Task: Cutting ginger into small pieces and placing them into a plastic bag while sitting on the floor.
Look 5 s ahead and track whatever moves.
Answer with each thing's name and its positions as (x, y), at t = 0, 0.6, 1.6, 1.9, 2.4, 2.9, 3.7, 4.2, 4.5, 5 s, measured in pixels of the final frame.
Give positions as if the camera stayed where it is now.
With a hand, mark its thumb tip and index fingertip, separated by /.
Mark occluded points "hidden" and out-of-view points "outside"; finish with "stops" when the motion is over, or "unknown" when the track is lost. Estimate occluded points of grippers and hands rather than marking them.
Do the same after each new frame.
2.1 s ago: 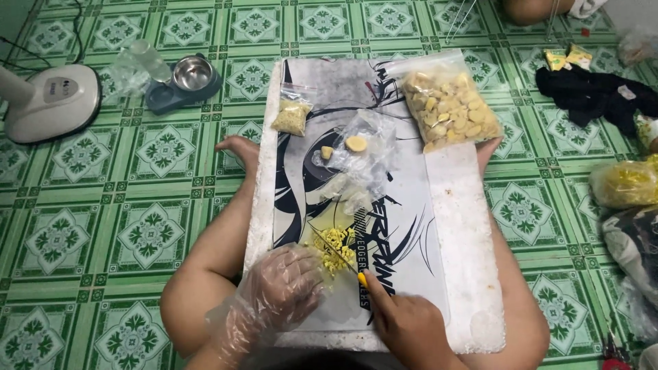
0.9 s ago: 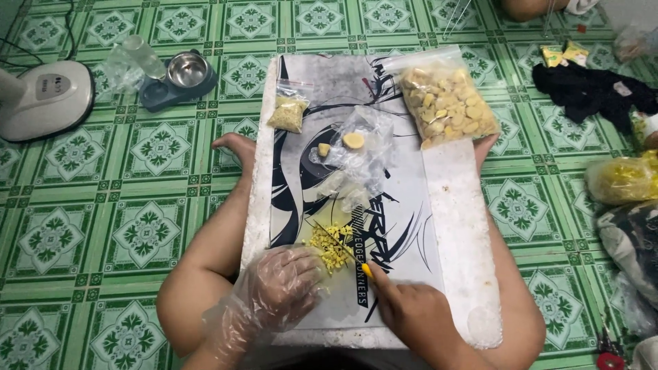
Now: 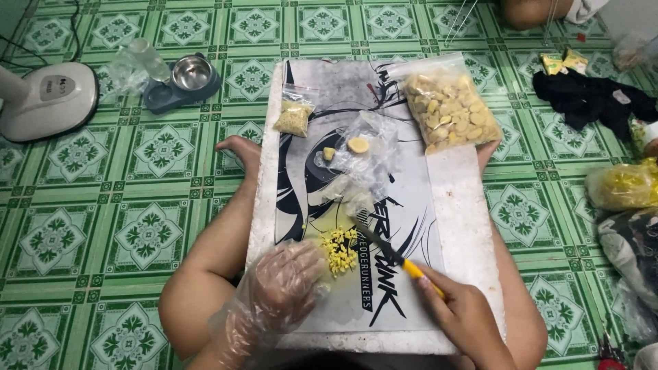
yellow-handled knife: (404, 264) (390, 283) (369, 276) (394, 267) (375, 300) (431, 247) (435, 240) stops
small zip bag of chopped ginger: (294, 114) (294, 114) (294, 114) (294, 114) (294, 114) (294, 114) (303, 120) (378, 205) (376, 205) (371, 206)
left hand: (238, 135)/(232, 139) (222, 135)/(220, 143) (245, 133)/(226, 140) (245, 129)/(218, 139) (260, 127)/(219, 138) (251, 167)/(223, 143) (301, 134)/(297, 95) (398, 210)/(358, 169) (383, 223)/(360, 184) (378, 222)/(360, 182)
right hand: (422, 288)/(415, 269) (415, 304)/(402, 279) (397, 290)/(386, 271) (417, 285)/(409, 263) (398, 317)/(391, 296) (449, 263)/(451, 246) (399, 201)/(394, 185) (423, 229)/(413, 203) (413, 203)/(408, 205) (407, 207)/(409, 197)

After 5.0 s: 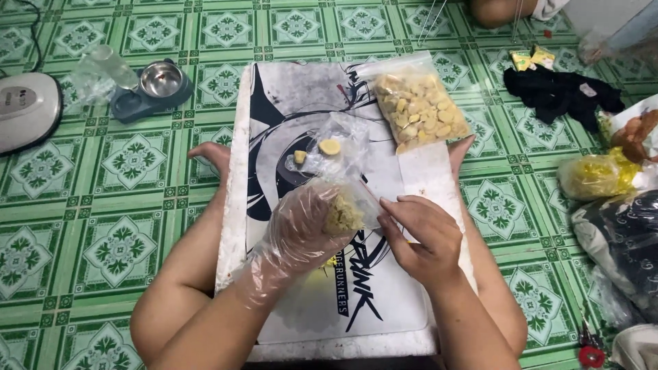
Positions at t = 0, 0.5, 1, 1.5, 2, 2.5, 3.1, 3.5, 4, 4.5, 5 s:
small zip bag of chopped ginger: (351, 211) (351, 210) (354, 212) (365, 224) (367, 271) (366, 283) (350, 291) (345, 273) (346, 260) (362, 255) (370, 245)
left hand: (357, 227)/(336, 188) (352, 234)/(343, 185) (352, 231)/(345, 186) (370, 244)/(353, 201) (370, 276)/(380, 264) (379, 299)/(372, 281) (366, 273)/(357, 273) (332, 245)/(332, 246) (325, 240)/(329, 209) (366, 295)/(379, 236) (365, 293)/(376, 237)
right hand: (382, 213)/(384, 203) (380, 209)/(382, 195) (383, 215)/(387, 206) (391, 208)/(393, 212) (391, 258)/(385, 253) (379, 269)/(381, 272) (363, 274)/(368, 274) (372, 269)/(372, 271) (356, 262)/(357, 258) (383, 261)/(380, 258) (396, 255)/(391, 256)

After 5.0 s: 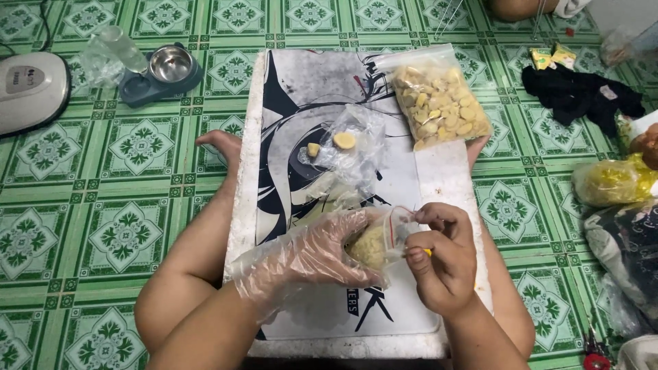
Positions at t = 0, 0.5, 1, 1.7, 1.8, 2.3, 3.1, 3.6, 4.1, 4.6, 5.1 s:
small zip bag of chopped ginger: (378, 241) (379, 223) (388, 218) (419, 207) (414, 207) (387, 218) (358, 238) (359, 245) (354, 240) (354, 247) (357, 239)
pile of chopped ginger: hidden hidden hidden (328, 250) (328, 250) (333, 233) (327, 224) (343, 236) (345, 223) (356, 264) (356, 264)
left hand: (375, 288)/(387, 232) (382, 269)/(389, 205) (387, 256)/(360, 170) (346, 271)/(308, 211) (350, 257)/(306, 215) (334, 236)/(327, 232) (322, 227)/(321, 212) (342, 247)/(332, 240) (345, 232)/(321, 243) (346, 233)/(328, 248) (351, 242)/(341, 237)
right hand: (409, 251)/(402, 252) (384, 261)/(415, 183) (360, 258)/(367, 194) (396, 234)/(399, 188) (390, 235)/(394, 190) (365, 247)/(376, 204) (360, 267)/(351, 224) (350, 272)/(342, 232) (345, 272)/(340, 227) (342, 273)/(339, 233) (344, 265)/(341, 220)

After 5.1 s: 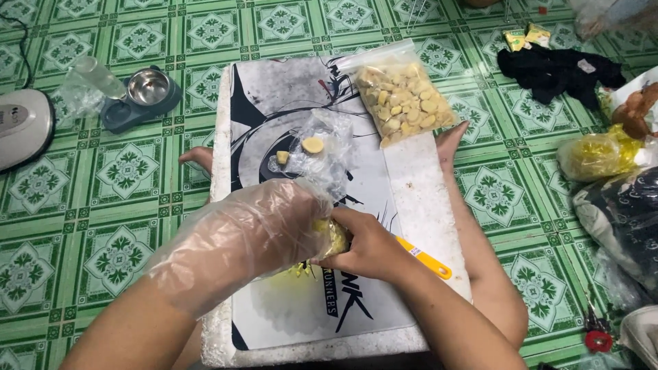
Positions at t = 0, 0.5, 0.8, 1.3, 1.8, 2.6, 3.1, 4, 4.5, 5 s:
small zip bag of chopped ginger: (332, 238) (332, 230) (336, 229) (360, 209) (363, 206) (370, 200) (367, 200) (366, 203) stops
pile of chopped ginger: (300, 269) (300, 269) (300, 269) (300, 269) (300, 269) (300, 269) (306, 243) (308, 254) (309, 261) (299, 256)
left hand: (312, 242)/(303, 238) (294, 224)/(324, 215) (293, 241)/(310, 216) (283, 291)/(282, 248) (307, 310)/(294, 243) (353, 294)/(368, 267) (320, 268)/(304, 211) (342, 278)/(345, 250) (329, 273)/(327, 232) (311, 268)/(307, 248)
right hand: (319, 265)/(315, 221) (322, 257)/(320, 212) (324, 257)/(324, 212) (345, 242)/(348, 201) (346, 239)/(349, 199) (352, 232)/(356, 194) (351, 230)/(355, 194) (349, 232)/(354, 192) stops

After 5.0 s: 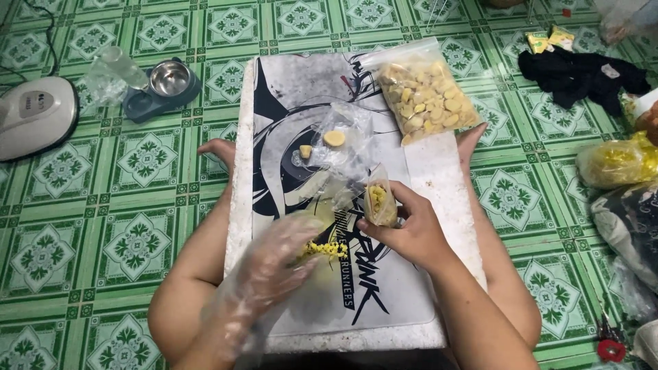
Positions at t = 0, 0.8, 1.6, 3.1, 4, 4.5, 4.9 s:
small zip bag of chopped ginger: (379, 201) (374, 205) (373, 202) (364, 214) (354, 226) (350, 229) (350, 229)
pile of chopped ginger: (326, 249) (338, 257) (334, 253) (341, 247) (334, 232) (332, 260) (332, 260)
left hand: (326, 262)/(324, 242) (340, 272)/(345, 240) (276, 224)/(276, 183) (227, 86)/(280, 78) (329, 204)/(309, 187) (302, 179)/(283, 129) (330, 213)/(295, 161)
right hand: (363, 230)/(369, 191) (359, 233)/(362, 193) (356, 231)/(363, 192) (350, 241)/(354, 199) (350, 250)/(343, 213) (344, 253)/(346, 208) (342, 249)/(346, 207)

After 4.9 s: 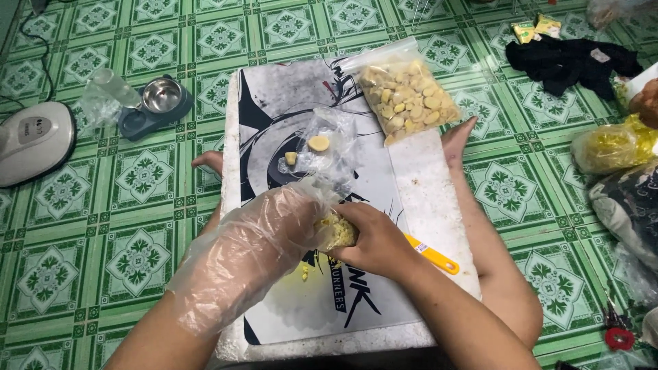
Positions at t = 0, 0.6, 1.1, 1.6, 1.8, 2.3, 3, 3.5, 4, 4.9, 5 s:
small zip bag of chopped ginger: (335, 231) (337, 224) (351, 215) (359, 209) stops
pile of chopped ginger: (311, 265) (311, 265) (311, 265) (327, 244) (329, 254) (326, 252) (322, 250) (322, 250) (325, 244) (341, 248) hidden
left hand: (302, 217)/(270, 167) (306, 230)/(315, 202) (296, 253)/(297, 218) (331, 265)/(329, 211) (331, 280)/(334, 229) (344, 279)/(356, 231) (321, 287)/(324, 236) (306, 268)/(297, 226) (316, 253)/(311, 223) (345, 255)/(347, 240) (346, 256)/(349, 239)
right hand: (329, 252)/(330, 209) (334, 250)/(331, 204) (339, 245)/(337, 201) (343, 239)/(347, 198) (343, 240)/(346, 199) (343, 240)/(344, 199) (344, 242)/(345, 198) (344, 238)/(343, 197) stops

